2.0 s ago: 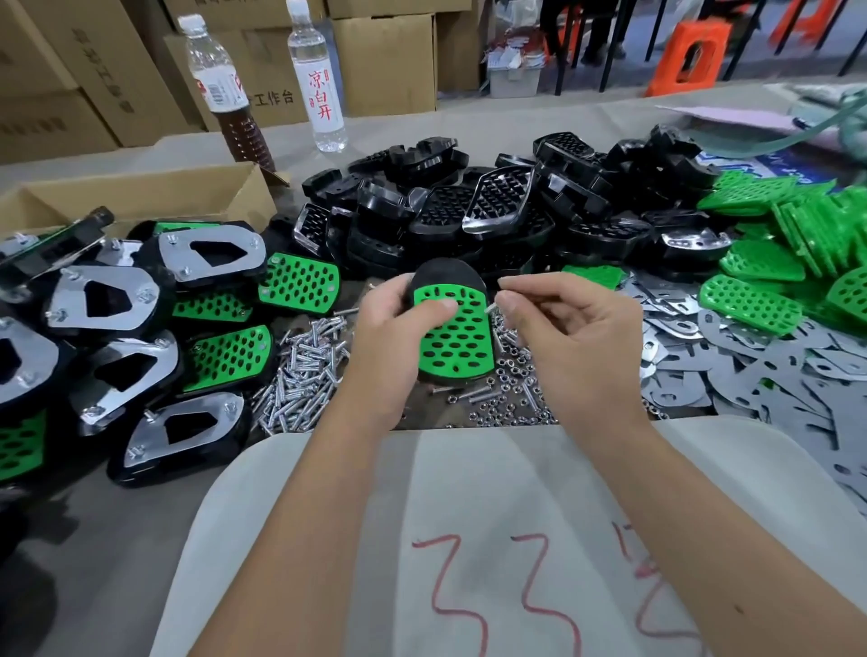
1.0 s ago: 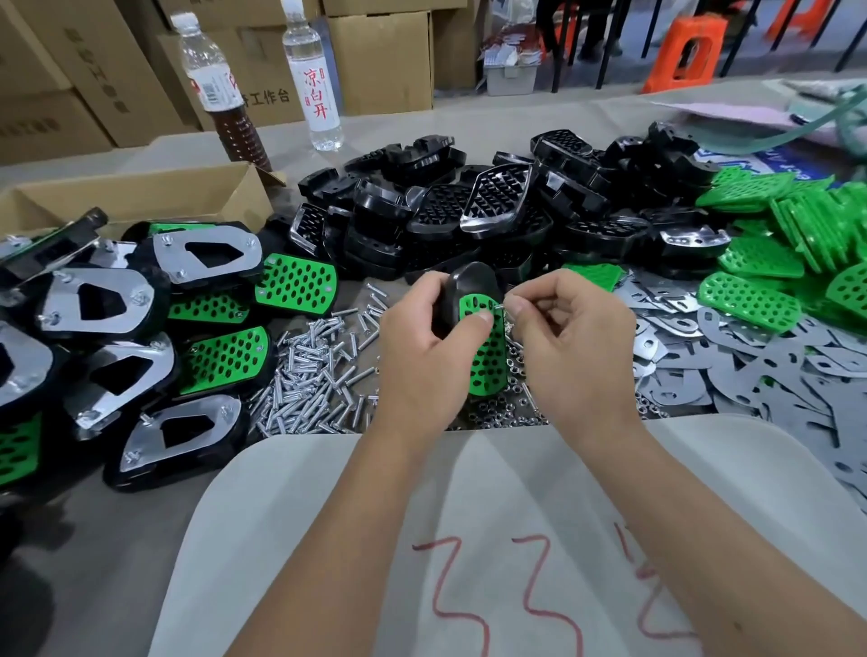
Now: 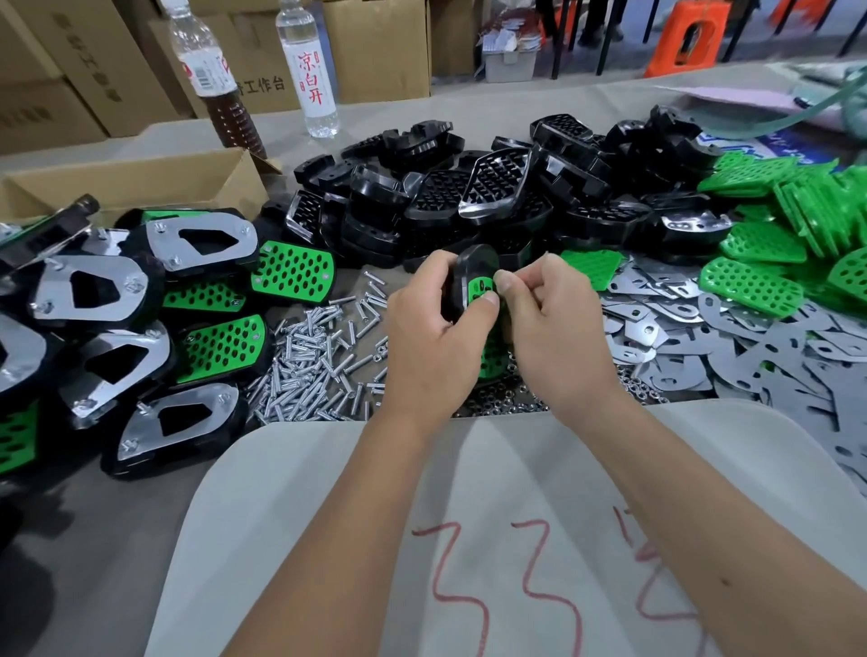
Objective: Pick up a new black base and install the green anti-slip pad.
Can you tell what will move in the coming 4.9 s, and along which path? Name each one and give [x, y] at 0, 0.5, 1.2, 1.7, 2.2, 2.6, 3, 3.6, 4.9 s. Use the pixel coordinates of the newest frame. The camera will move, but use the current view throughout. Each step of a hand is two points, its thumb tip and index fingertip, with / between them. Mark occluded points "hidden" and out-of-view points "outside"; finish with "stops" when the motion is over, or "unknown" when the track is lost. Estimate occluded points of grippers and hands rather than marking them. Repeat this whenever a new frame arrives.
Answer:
black base with green perforated pad: [480, 301] [478, 307] [508, 309] [494, 321] stops
silver screw: hidden hidden hidden [448, 282] [467, 290] [476, 291] hidden hidden hidden
left hand: [488, 295]/[480, 300] [476, 286]/[485, 268] [371, 314]/[355, 311] [428, 267]/[446, 250] [458, 274]/[459, 273] [462, 278]/[463, 290] [467, 287]/[462, 299] [467, 287]/[471, 288] [473, 275]/[485, 290]
right hand: [503, 270]/[508, 296] [501, 261]/[491, 291] [527, 263]/[524, 292] [514, 270]/[501, 277] [520, 271]/[509, 281] [516, 278]/[509, 290] [522, 271]/[517, 282] stops

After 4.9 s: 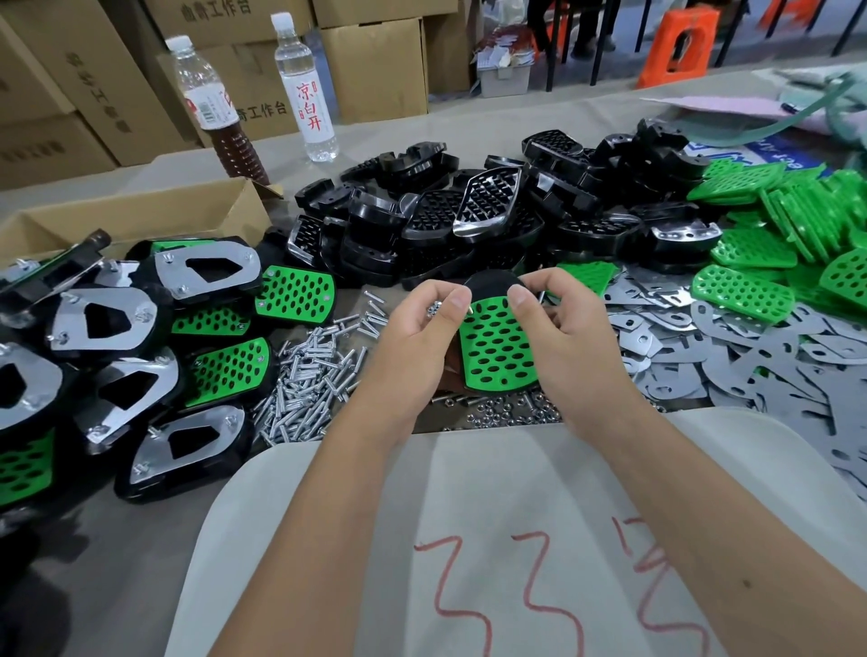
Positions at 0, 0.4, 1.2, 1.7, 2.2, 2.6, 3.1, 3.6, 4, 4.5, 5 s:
black base with green perforated pad: [496, 335] [493, 334] [514, 320] [517, 314] [529, 301] [535, 297] [536, 291] [527, 281] [531, 281] [536, 280] [437, 271]
silver screw: hidden hidden hidden hidden hidden hidden hidden [525, 248] [531, 248] [537, 245] [414, 261]
silver screw: hidden hidden hidden hidden [500, 330] [504, 328] hidden hidden hidden hidden [472, 310]
left hand: [468, 292]/[480, 306] [464, 300]/[474, 301] [371, 333]/[366, 321] [375, 285]/[372, 297] [493, 319]/[494, 322] [499, 313]/[498, 317] [492, 328]/[489, 334] [506, 331]/[486, 296] [514, 323]/[493, 296] [521, 327]/[497, 296] [487, 308]/[442, 306]
right hand: [513, 288]/[506, 298] [512, 285]/[502, 293] [532, 286]/[520, 285] [539, 283]/[529, 281] [552, 273]/[558, 271] [558, 276]/[568, 276] [560, 275]/[577, 274] [557, 273]/[565, 263] [559, 277]/[561, 268] [564, 275]/[564, 268] [497, 290]/[497, 319]

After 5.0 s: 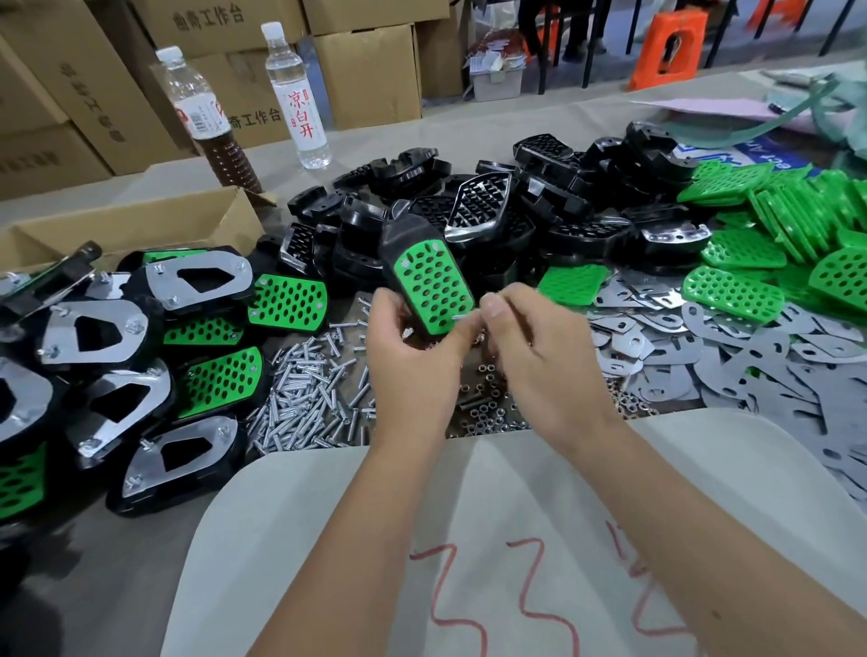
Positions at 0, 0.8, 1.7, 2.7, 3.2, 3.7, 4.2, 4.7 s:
black base with green perforated pad: [428, 278] [436, 290] [440, 284] [439, 285] [447, 290] [453, 284] [454, 290] [458, 293]
silver screw: [429, 247] [434, 265] [439, 257] [435, 256] [445, 261] [445, 251] [447, 260] [451, 262]
silver screw: [405, 268] [421, 302] [424, 286] [409, 290] [418, 292] [420, 288] [422, 294] [426, 296]
silver screw: [463, 316] [480, 318] hidden [484, 308] [495, 306] [499, 308] [499, 313] [499, 318]
left hand: [479, 313]/[434, 312] [474, 319]/[463, 315] [464, 316]/[460, 306] [455, 319]/[460, 297] [464, 322]/[464, 307] [469, 314]/[466, 300] [468, 324]/[466, 309] [472, 324]/[466, 308]
right hand: [488, 296]/[489, 325] [495, 314]/[498, 340] [491, 310]/[513, 333] [479, 317]/[489, 303] [491, 306]/[501, 317] [495, 286]/[494, 305] [493, 309]/[474, 324] [498, 307]/[476, 321]

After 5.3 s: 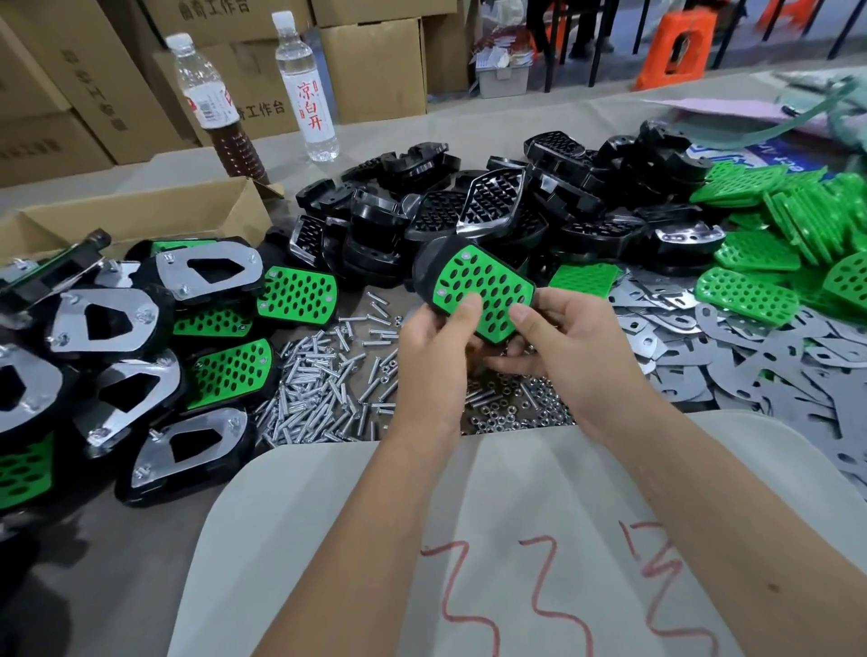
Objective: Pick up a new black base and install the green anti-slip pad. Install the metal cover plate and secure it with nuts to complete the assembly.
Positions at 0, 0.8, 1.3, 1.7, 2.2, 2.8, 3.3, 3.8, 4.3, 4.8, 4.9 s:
black base with green perforated pad: [474, 287] [456, 311] [446, 312] [458, 311] [464, 315] [677, 358] [723, 367] [622, 341] [434, 309] [441, 305] [448, 306]
curved metal plate: hidden hidden hidden hidden hidden hidden hidden [702, 287] [512, 342] [514, 334] [539, 299]
left hand: [474, 302]/[485, 303] [420, 274]/[457, 276] [441, 315]/[448, 295] [442, 305]/[456, 284] [455, 304]/[461, 290] [678, 341]/[690, 319] [729, 348]/[734, 329] [606, 332]/[622, 316] [423, 302]/[429, 291] [427, 299]/[422, 302] [439, 301]/[436, 297]
right hand: [512, 310]/[497, 308] [511, 340]/[497, 316] [530, 304]/[510, 297] [509, 317]/[509, 312] [524, 301]/[516, 306] [714, 321]/[727, 330] [781, 393]/[850, 362] [715, 225]/[753, 233] [570, 256]/[560, 318] [497, 325]/[524, 321] [533, 294]/[541, 292]

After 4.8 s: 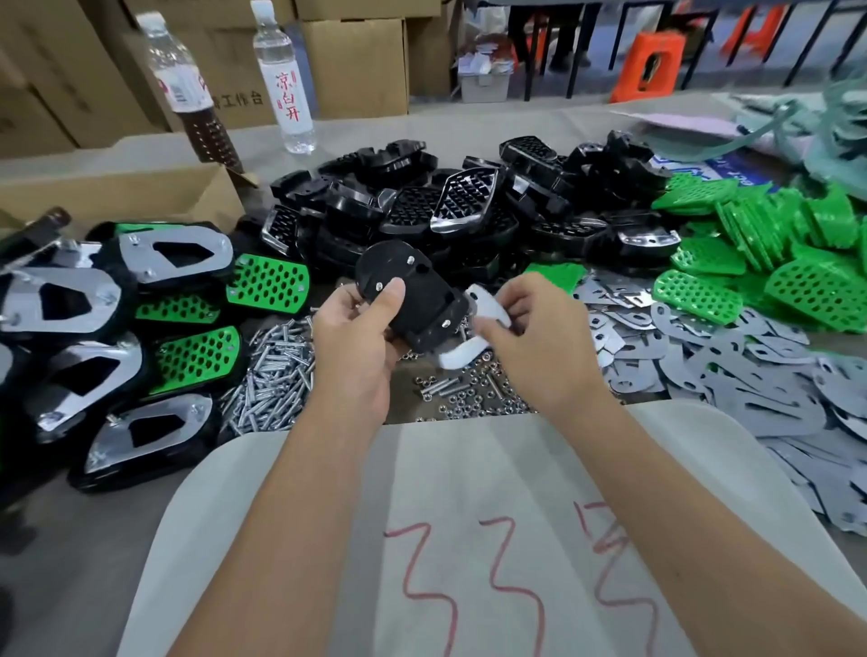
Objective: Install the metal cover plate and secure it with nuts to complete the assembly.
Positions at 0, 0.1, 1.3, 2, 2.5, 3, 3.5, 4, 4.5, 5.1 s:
black base with green perforated pad: [413, 295] [420, 296] [457, 310] [461, 310] [455, 310] [458, 316] [459, 318] [443, 320] stops
curved metal plate: [484, 325] [507, 291] [479, 299] [482, 299] [475, 300] [476, 303] [476, 304] [461, 306] [450, 310] [454, 310]
left hand: [399, 289]/[394, 292] [411, 291]/[408, 287] [453, 316]/[442, 298] [449, 312]/[446, 300] [449, 302]/[439, 298] [469, 351]/[442, 306] [463, 345]/[462, 294] [418, 283]/[438, 286] [409, 258]/[423, 297] [423, 260]/[425, 287]
right hand: [467, 316]/[493, 312] [502, 287]/[509, 285] [478, 294]/[488, 291] [483, 298]/[490, 312] [476, 313]/[486, 314] [474, 314]/[487, 315] [472, 311]/[489, 314] [471, 318]/[475, 324] stops

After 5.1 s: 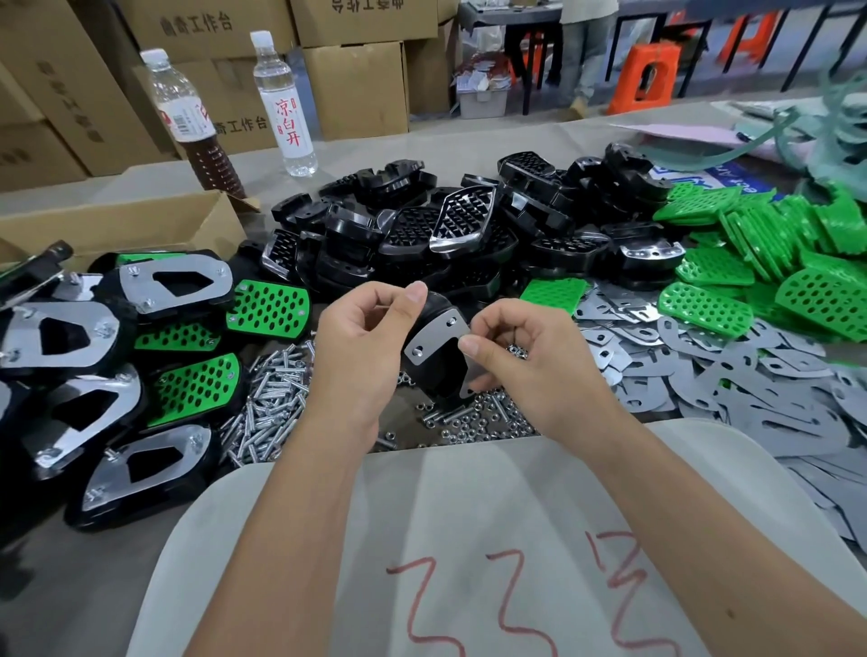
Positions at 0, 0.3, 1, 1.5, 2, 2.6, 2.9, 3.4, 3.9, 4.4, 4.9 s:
black base with green perforated pad: [440, 347] [444, 347] [445, 349] [446, 350] [441, 349] [455, 327] [458, 329] [480, 352] [483, 347] [498, 349] [534, 320]
curved metal plate: [455, 332] [458, 331] [456, 333] [462, 332] [460, 336] [469, 307] [473, 310] [497, 338] [499, 332] [514, 340] [551, 311]
left hand: [422, 283]/[424, 310] [427, 282]/[438, 307] [432, 283]/[436, 310] [446, 294]/[438, 320] [432, 307]/[434, 308] [421, 311]/[427, 310] [426, 312]/[433, 309] [444, 330]/[457, 323] [449, 330]/[458, 314] [462, 326]/[482, 302] [472, 307]/[486, 284]
right hand: [466, 343]/[475, 350] [470, 345]/[479, 354] [463, 335]/[482, 354] [470, 335]/[485, 353] [456, 343]/[457, 341] [477, 322]/[473, 340] [477, 322]/[480, 343] [484, 325]/[471, 327] [477, 338]/[470, 323] [472, 351]/[467, 315] [512, 315]/[508, 291]

